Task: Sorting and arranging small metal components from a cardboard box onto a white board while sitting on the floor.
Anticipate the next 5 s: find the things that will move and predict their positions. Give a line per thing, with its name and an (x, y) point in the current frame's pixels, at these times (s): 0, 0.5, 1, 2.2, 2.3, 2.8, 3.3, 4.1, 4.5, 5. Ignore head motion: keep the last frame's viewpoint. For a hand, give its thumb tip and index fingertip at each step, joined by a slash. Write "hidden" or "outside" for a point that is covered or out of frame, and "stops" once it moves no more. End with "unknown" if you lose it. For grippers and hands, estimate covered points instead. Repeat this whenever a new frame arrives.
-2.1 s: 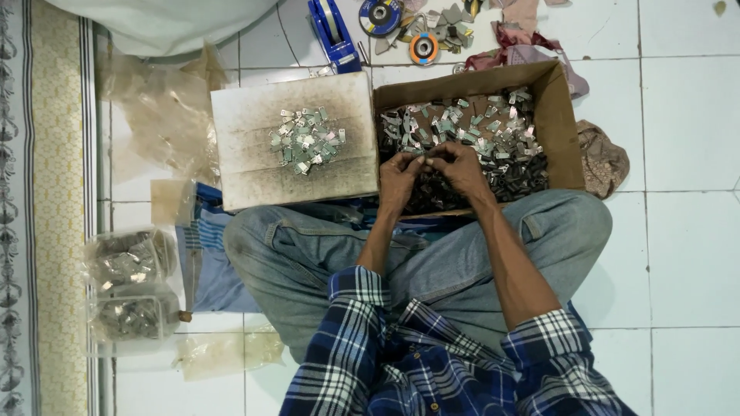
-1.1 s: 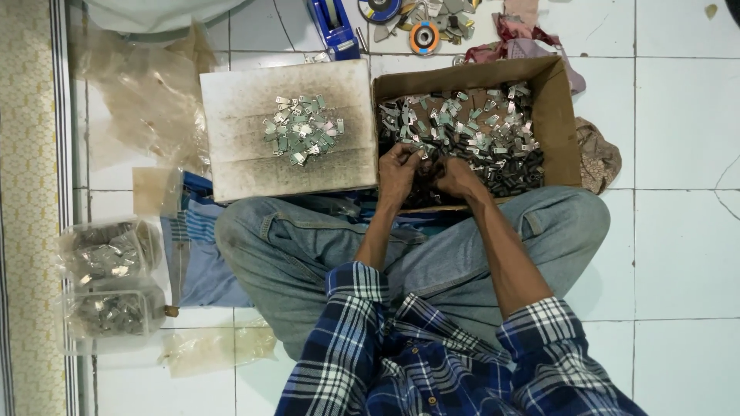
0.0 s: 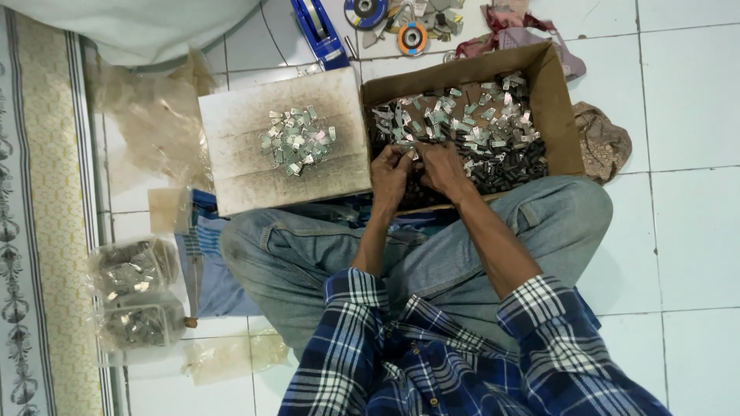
left hand: (413, 152)/(411, 150) (413, 155)/(412, 150) (410, 152)/(410, 147) (417, 159)/(415, 150) (415, 157)/(415, 150) (404, 162)/(412, 152) (394, 159)/(402, 165) (408, 161)/(413, 148) (413, 162)/(420, 149) (413, 163)/(418, 154)
right hand: (421, 163)/(413, 146) (426, 148)/(427, 140) (425, 145)/(426, 137) (476, 137)/(476, 123) (477, 140)/(475, 130) (461, 159)/(466, 159) (450, 164)/(454, 166) (442, 160)/(443, 157) (439, 155)/(437, 141) (467, 162)/(470, 162)

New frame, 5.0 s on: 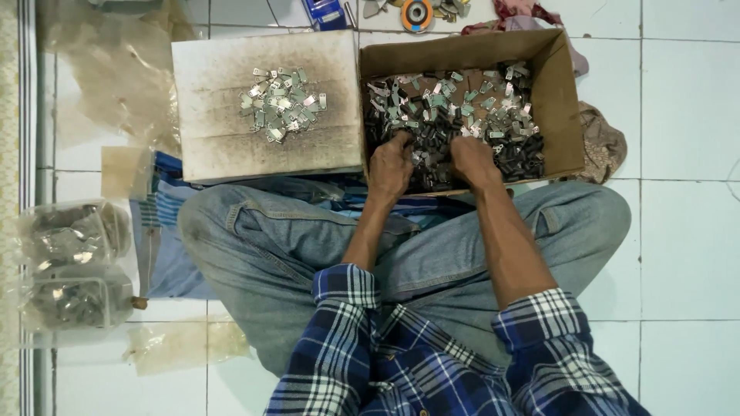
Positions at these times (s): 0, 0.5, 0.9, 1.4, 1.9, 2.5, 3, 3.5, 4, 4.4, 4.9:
right hand: (456, 155)/(458, 155) (452, 167)/(454, 159) (453, 164)/(452, 152) (449, 162)/(454, 162) (451, 175)/(456, 171) (442, 165)/(436, 157) (438, 169)/(433, 162) (443, 150)/(444, 140) (435, 169)/(427, 158) (454, 141)/(451, 134) (439, 158)/(431, 146)

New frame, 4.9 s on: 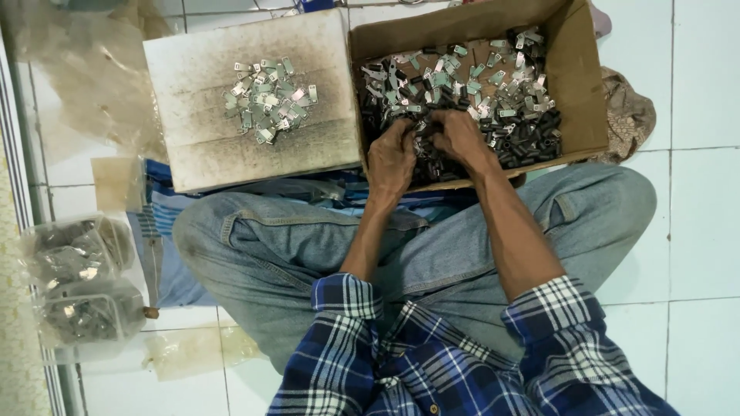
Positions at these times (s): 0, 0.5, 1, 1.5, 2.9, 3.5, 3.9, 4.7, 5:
pile of small silver metal pieces: (269, 99) (269, 99) (269, 99) (269, 99) (256, 104) (250, 95) (248, 102) (268, 107) (268, 107)
left hand: (408, 134)/(416, 124) (405, 134)/(412, 125) (405, 134)/(409, 125) (403, 134)/(413, 131) (246, 121)/(208, 116) (242, 115)/(218, 106) (242, 121)/(220, 113) (415, 177)/(426, 155) (415, 174)/(414, 168)
right hand: (437, 143)/(429, 130) (422, 113)/(413, 106) (414, 110)/(416, 106) (428, 106)/(430, 94) (262, 114)/(273, 98) (249, 111)/(261, 105) (255, 116)/(257, 90) (450, 148)/(459, 151) (456, 150)/(462, 155)

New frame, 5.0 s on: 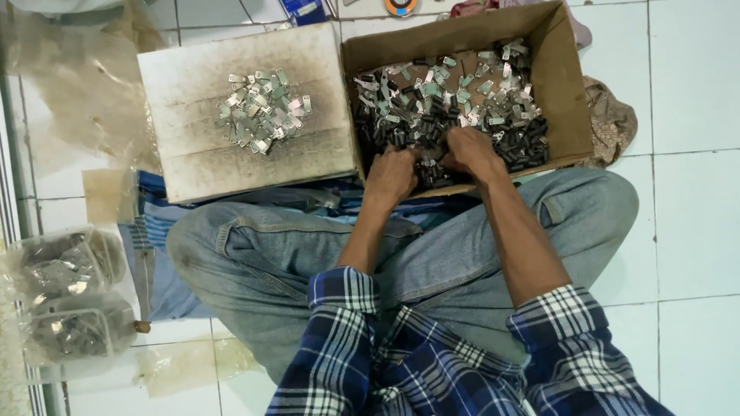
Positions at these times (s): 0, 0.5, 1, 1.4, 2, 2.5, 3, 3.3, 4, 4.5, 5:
left hand: (411, 176)/(410, 170) (412, 172)/(416, 164) (409, 146)/(415, 141) (417, 143)/(415, 139) (421, 138)/(409, 127) (413, 138)/(411, 133) (415, 135)/(411, 129) (406, 132)/(406, 131) (403, 134)/(402, 131) (401, 134)/(401, 132) (411, 138)/(407, 133)
right hand: (451, 152)/(456, 157) (453, 170)/(460, 160) (427, 137)/(427, 131) (422, 135)/(419, 131) (429, 132)/(425, 126) (425, 136)/(426, 128) (422, 133)/(423, 126) (431, 152)/(424, 143) (423, 159)/(414, 148) (426, 140)/(423, 135) (422, 137)/(422, 130)

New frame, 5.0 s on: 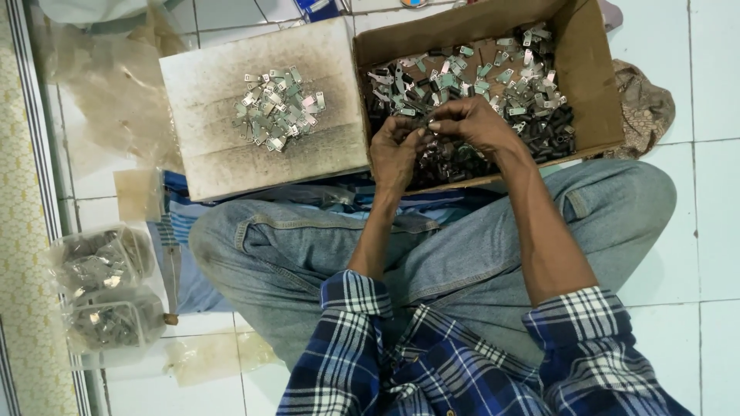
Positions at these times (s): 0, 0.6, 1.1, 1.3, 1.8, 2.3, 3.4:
right hand: (432, 128)/(431, 120) (436, 119)/(438, 110) (434, 122)/(436, 113) (430, 124)/(431, 115) (459, 135)/(456, 127) (463, 130)/(467, 137) (467, 116)/(471, 112)

